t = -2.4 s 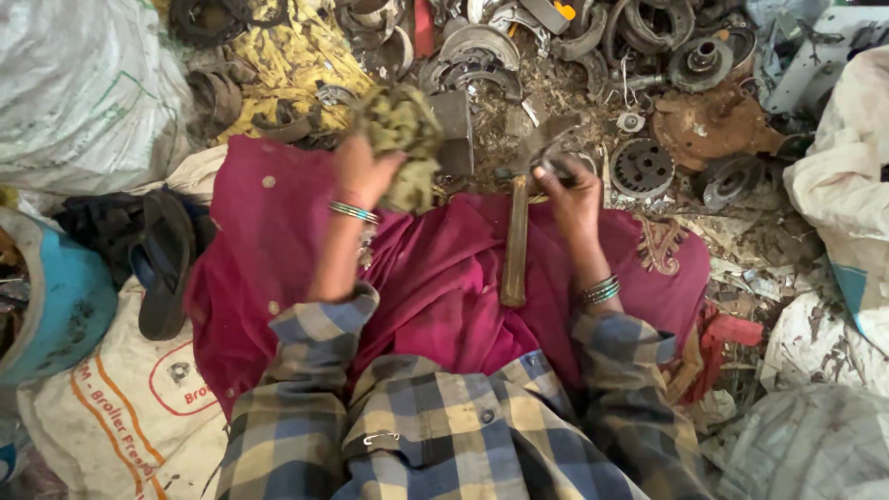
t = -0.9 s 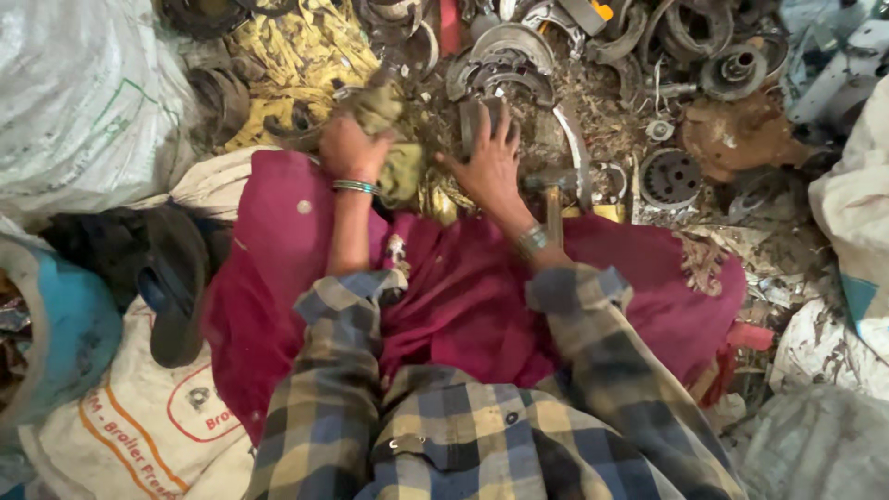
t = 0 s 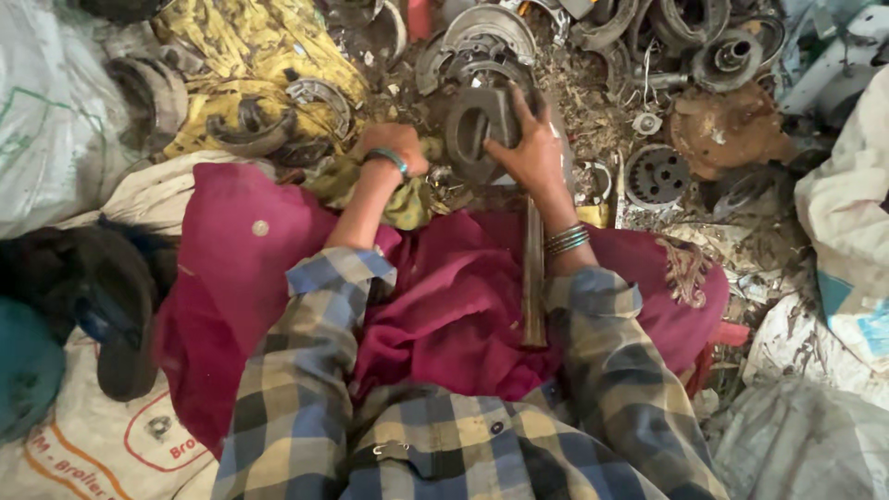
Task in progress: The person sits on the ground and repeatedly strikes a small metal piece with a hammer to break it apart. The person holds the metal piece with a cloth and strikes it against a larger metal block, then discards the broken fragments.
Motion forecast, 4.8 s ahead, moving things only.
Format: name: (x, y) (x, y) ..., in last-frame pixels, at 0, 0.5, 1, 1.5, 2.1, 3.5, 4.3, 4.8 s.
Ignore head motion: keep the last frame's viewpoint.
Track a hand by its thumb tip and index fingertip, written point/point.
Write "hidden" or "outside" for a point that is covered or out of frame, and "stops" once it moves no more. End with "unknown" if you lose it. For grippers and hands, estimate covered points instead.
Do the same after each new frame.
wooden-handled hammer: (533, 261) (533, 261) (533, 261) (546, 253) (527, 239) (743, 216) (817, 215) (665, 117)
olive-green cloth rag: (375, 190) (398, 163) (406, 172) (398, 170) (399, 168) (406, 165) stops
left hand: (417, 159)/(407, 150) (411, 141)/(384, 98) (447, 168)/(437, 127) (440, 169)/(430, 127) (445, 168)/(430, 152) (446, 159)/(434, 143) (444, 155)/(437, 145) (439, 146)/(439, 140)
right hand: (491, 146)/(522, 81) (465, 157)/(491, 89) (522, 213)/(560, 161) (553, 222)/(537, 231) (522, 234)/(548, 214) (764, 152)/(830, 116) (618, 162)/(666, 116) (616, 145)/(650, 112)

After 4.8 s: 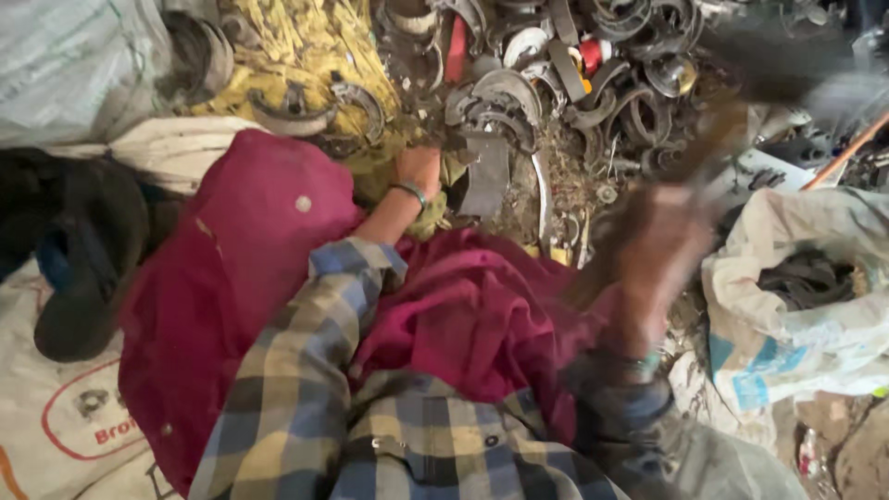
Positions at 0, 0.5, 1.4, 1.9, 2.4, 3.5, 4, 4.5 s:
wooden-handled hammer: (690, 169) (543, 226) (592, 174) (547, 264) (533, 307) stops
olive-green cloth rag: (396, 178) (404, 192) (403, 181) (420, 189) (428, 244) (415, 228) (396, 222) (400, 209)
small curved metal piece: (461, 158) (460, 156) (457, 153) (458, 169) (497, 219) (588, 216) hidden hidden
left hand: (431, 171)/(431, 166) (436, 156)/(434, 157) (431, 168)/(428, 165) (447, 188)/(439, 154) (445, 260)/(450, 233) (422, 219)/(406, 184) (441, 231)/(439, 227) (457, 224)/(451, 219)
right hand: (627, 191)/(650, 174) (534, 219)/(550, 222) (585, 193)/(591, 187) (548, 247)/(547, 257) (510, 235)/(517, 210) (578, 218)/(578, 209) (460, 178)/(466, 154) outside

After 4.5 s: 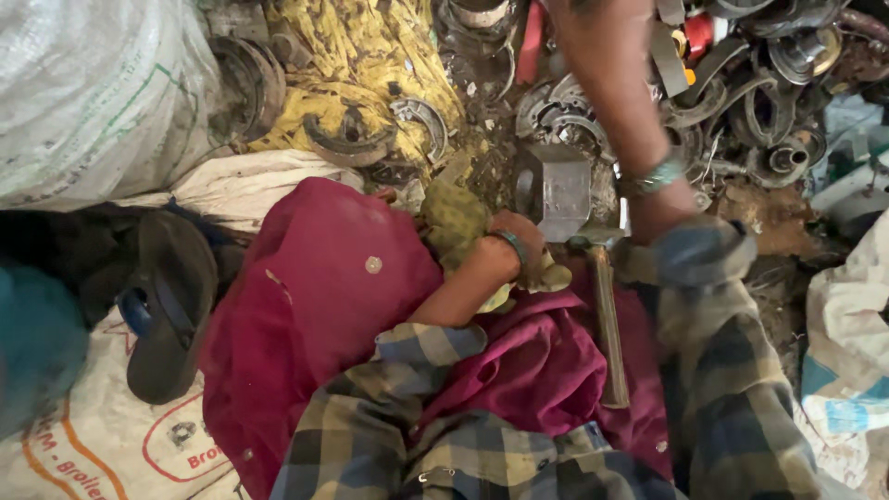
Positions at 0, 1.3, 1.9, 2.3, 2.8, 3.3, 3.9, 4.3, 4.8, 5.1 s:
wooden-handled hammer: (607, 312) hidden hidden hidden (587, 322) (580, 316) (577, 315) (615, 278) (747, 261) outside
olive-green cloth rag: (469, 233) (522, 217) (551, 222) (555, 265) (498, 229) (488, 230) (480, 223) (477, 225) (484, 216) (486, 219)
small curved metal piece: hidden (594, 235) (598, 230) (587, 240) (545, 207) (533, 201) (526, 197) (531, 199) (538, 191) (545, 192)
left hand: (532, 254)/(524, 246) (536, 175)/(548, 161) (536, 195)/(552, 161) (563, 273)/(569, 217) (511, 228)/(495, 194) (508, 227)/(487, 201) (500, 220)/(484, 200) (495, 215)/(490, 203) (501, 208)/(499, 200) (506, 205)/(506, 198)
right hand: outside (599, 264)/(604, 249) (603, 270)/(612, 252) (592, 267)/(601, 242) (611, 312)/(627, 292) (595, 299)/(580, 303) (574, 314)/(588, 296) (594, 317)/(646, 290) (699, 310)/(724, 289) (678, 295)/(721, 278)

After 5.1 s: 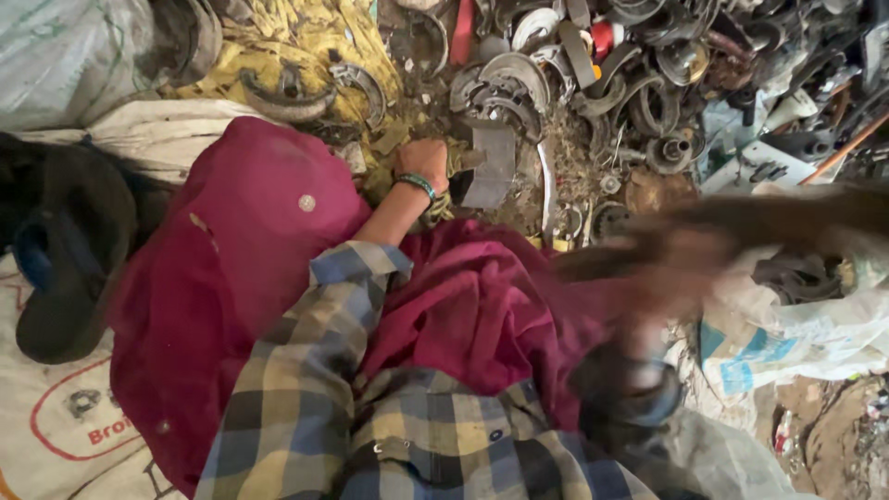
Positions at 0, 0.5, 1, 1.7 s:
wooden-handled hammer: (750, 226) (786, 224) (611, 180) (613, 191)
right hand: (577, 195)/(606, 177) (773, 228)/(810, 201) (587, 190)/(605, 202) (592, 214)/(600, 205)

